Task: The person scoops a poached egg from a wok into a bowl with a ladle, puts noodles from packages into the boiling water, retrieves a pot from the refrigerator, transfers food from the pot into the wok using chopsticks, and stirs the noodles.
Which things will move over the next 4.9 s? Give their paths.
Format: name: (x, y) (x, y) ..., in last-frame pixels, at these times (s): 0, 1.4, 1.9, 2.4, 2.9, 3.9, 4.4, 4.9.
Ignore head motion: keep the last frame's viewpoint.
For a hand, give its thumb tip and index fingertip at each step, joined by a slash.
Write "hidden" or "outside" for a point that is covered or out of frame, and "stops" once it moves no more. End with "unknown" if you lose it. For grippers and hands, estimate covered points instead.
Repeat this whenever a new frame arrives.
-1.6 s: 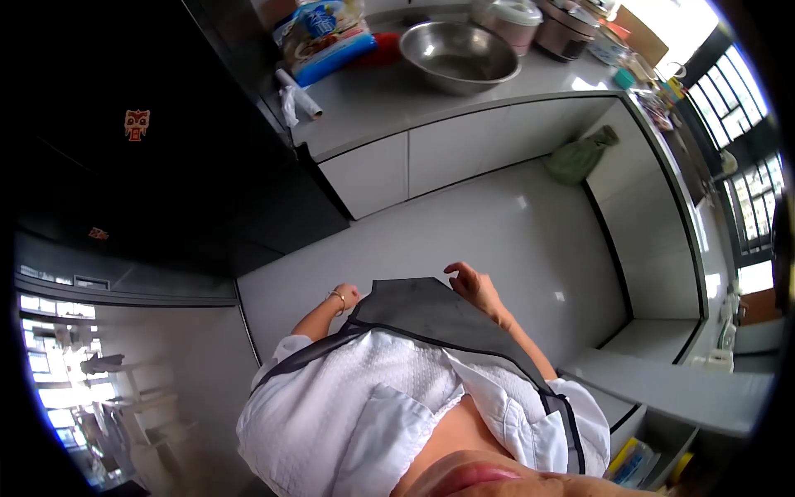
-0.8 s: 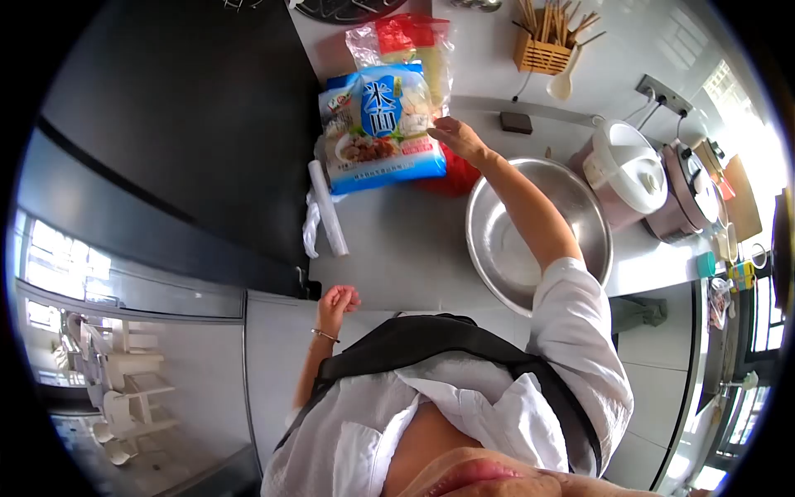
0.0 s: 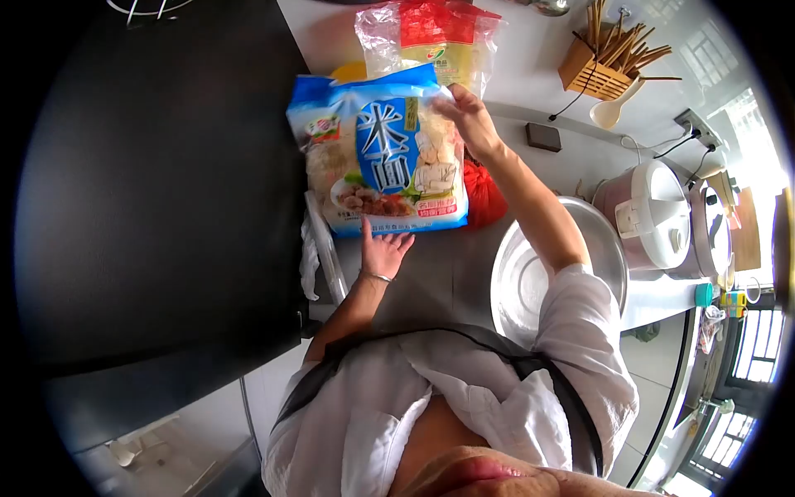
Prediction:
blue and clear noodle package: (383, 152) (423, 290) (427, 287) (439, 290) (444, 296) (438, 290) (444, 294) (446, 301)
bundle of rice noodles: hidden hidden (418, 258) (430, 250) (442, 258) (429, 244) (446, 253) (501, 250)
left hand: (362, 221)/(389, 217) (387, 257)/(381, 260) (368, 265)/(370, 265) (398, 285)/(398, 294) (404, 292)/(400, 301) (402, 289)/(399, 300) (406, 278)/(402, 291) (416, 284)/(408, 296)
right hand: (432, 107)/(430, 103) (418, 264)/(398, 255) (513, 272)/(507, 266) (464, 278)/(430, 269) (465, 270)/(456, 236) (455, 273)/(447, 269) (468, 265)/(463, 235) (511, 265)/(524, 219)

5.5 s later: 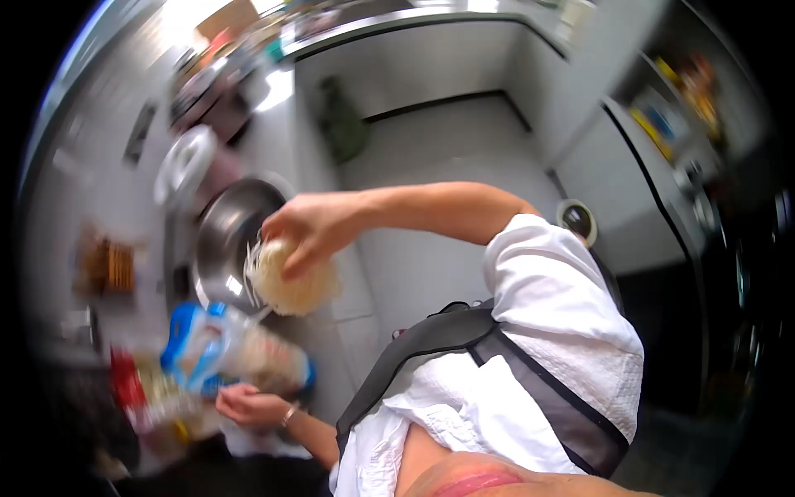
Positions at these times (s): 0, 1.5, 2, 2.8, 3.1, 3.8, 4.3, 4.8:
bundle of rice noodles: (293, 276) (758, 260) (743, 239) (756, 231) (756, 231) hidden hidden hidden
left hand: (226, 390)/(234, 386) (644, 198)/(641, 202) (649, 208)/(644, 211) (655, 219)/(650, 222) (663, 248)/(662, 247) (546, 403)/(546, 401) outside outside
right hand: (296, 280)/(279, 253) (761, 257)/(760, 263) (745, 233)/(746, 235) (762, 247)/(760, 248) (732, 228)/(729, 236) (657, 314)/(654, 313) (587, 339)/(578, 341) (537, 365)/(532, 364)

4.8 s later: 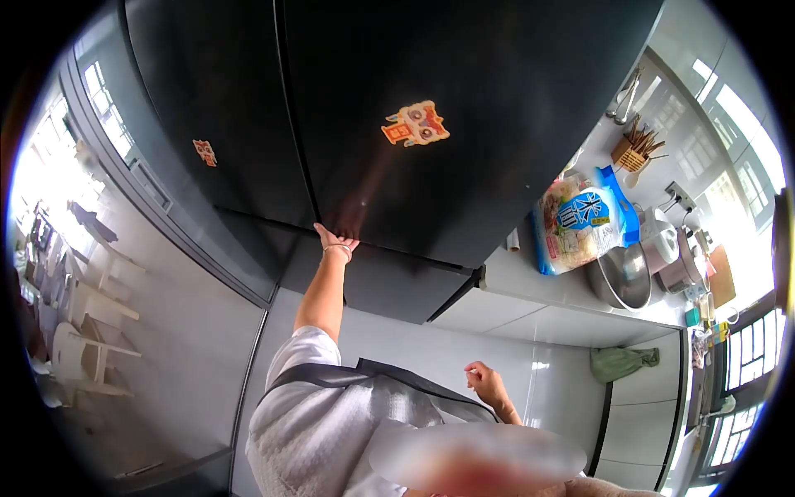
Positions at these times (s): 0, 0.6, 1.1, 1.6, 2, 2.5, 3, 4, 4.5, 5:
black refrigerator door: (429, 118) (488, 158) (581, 222) (397, 14) stops
cream ceramic pot: hidden hidden outside outside outside outside outside (415, 15) (387, 52) (298, 134)
glass pot lid with white knob: hidden hidden hidden hidden hidden outside outside outside (403, 15) (289, 103)
left hand: (313, 222)/(336, 233) (328, 275)/(338, 289) (370, 292)/(378, 285) (346, 155)/(360, 160) outside outside outside outside (360, 9)/(369, 9) (259, 118)/(279, 117)
right hand: (466, 376)/(465, 374) (381, 350)/(381, 348) (392, 378)/(398, 370) (343, 298)/(348, 291) (437, 83)/(434, 80) outside outside (499, 5)/(492, 8) (472, 43)/(465, 51) (384, 184)/(416, 163)

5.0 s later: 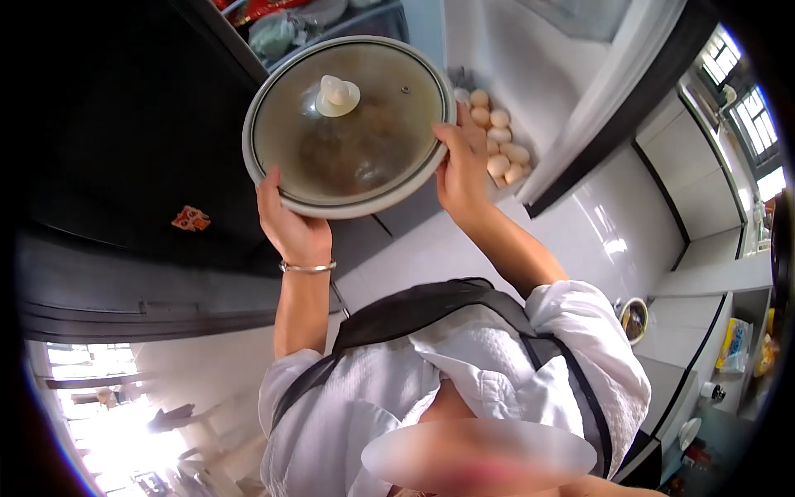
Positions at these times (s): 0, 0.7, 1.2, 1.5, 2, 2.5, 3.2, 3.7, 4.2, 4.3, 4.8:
black refrigerator door: (559, 75) (559, 75) (559, 75) (559, 75) (559, 75) (559, 75) (559, 75) (559, 75) (203, 21) (195, 33) (169, 63)
cream ceramic pot: (350, 139) (356, 135) (616, 111) (679, 162) (704, 172) (702, 168) (699, 194) (664, 360) stops
glass pot lid with white knob: (347, 122) (352, 116) (617, 106) (681, 162) (705, 172) (704, 169) (704, 198) (708, 192) stops
left hand: (270, 169)/(278, 154) (273, 164)/(300, 148) (570, 75)/(576, 83) (659, 126)/(660, 130) (689, 142)/(690, 145) (690, 142)/(691, 145) (680, 148)/(677, 145) (425, 69)/(416, 69) (232, 71)/(221, 98) (225, 77)/(215, 103) (189, 85)/(189, 102)
right hand: (440, 120)/(433, 94) (430, 141)/(432, 119) (637, 147)/(640, 142) (691, 196)/(691, 197) (712, 200)/(710, 202) (709, 194)/(707, 198) (710, 220)/(706, 221) (612, 157)/(609, 156) (544, 112)/(546, 109) (543, 100)/(545, 101) outside

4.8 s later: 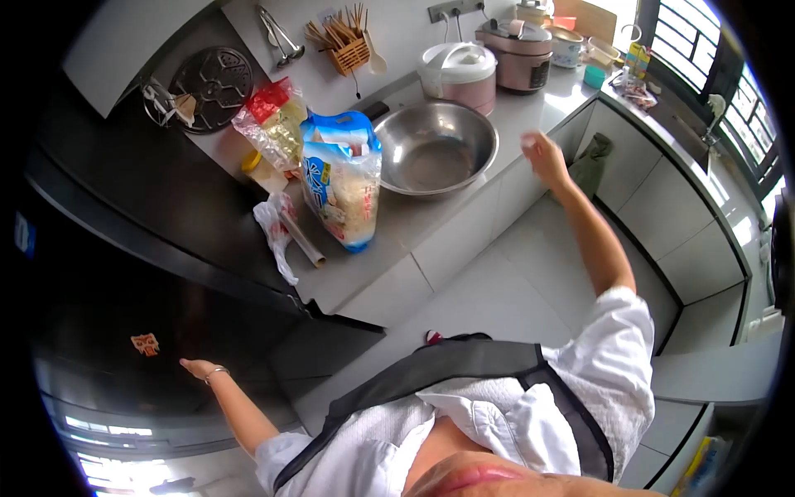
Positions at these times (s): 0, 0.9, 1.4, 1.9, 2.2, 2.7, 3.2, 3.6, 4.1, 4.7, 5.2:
pair of wooden chopsticks: hidden (349, 10) (344, 11) (232, 370) outside outside hidden hidden hidden hidden hidden
left hand: (182, 360)/(188, 361) (287, 446)/(294, 450) (315, 433)/(318, 430) (360, 484)/(357, 466) outside outside unknown
right hand: (523, 146)/(522, 140) (337, 21)/(343, 19) (333, 7)/(338, 7) (292, 386)/(285, 385) outside outside unknown

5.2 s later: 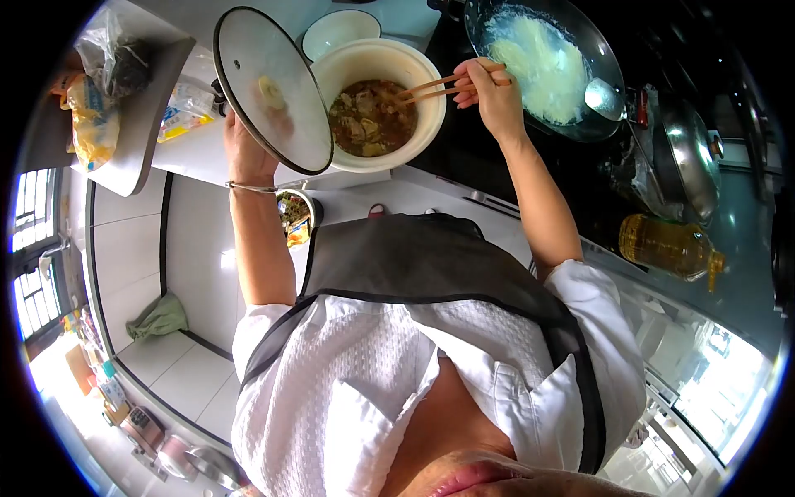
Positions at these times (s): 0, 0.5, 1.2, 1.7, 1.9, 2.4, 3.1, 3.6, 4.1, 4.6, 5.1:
glass pot lid with white knob: (272, 92) (281, 94) (284, 88) (284, 86) (281, 87) (280, 94) (275, 94) (274, 92) (296, 71) (308, 61) (309, 59)
pair of wooden chopsticks: (447, 86) (414, 117) (436, 106) (446, 124) (445, 117) (424, 113) (448, 117) (448, 114) (485, 113) (618, 90) (615, 105)
piece of cooked cabbage: hidden hidden (372, 102) (395, 105) (391, 105) (384, 116) (379, 99) (385, 89) (413, 86) (569, 52) (599, 96)
left hand: (246, 94)/(261, 87) (252, 93)/(269, 88) (258, 86)/(274, 77) (259, 86)/(273, 73) (261, 91)/(267, 76) (244, 94)/(265, 83) (241, 94)/(261, 81) (239, 93)/(259, 82) (290, 68)/(296, 59) (291, 54)/(304, 51) (292, 49)/(307, 47)
right hand: (469, 67)/(456, 76) (421, 118)/(421, 117) (476, 94)/(456, 99) (457, 128)/(450, 125) (467, 113)/(456, 116) (447, 107)/(437, 113) (500, 119)/(485, 118) (500, 123)/(489, 122) (536, 114)/(519, 114) (662, 115)/(647, 109) (625, 96)/(621, 99)

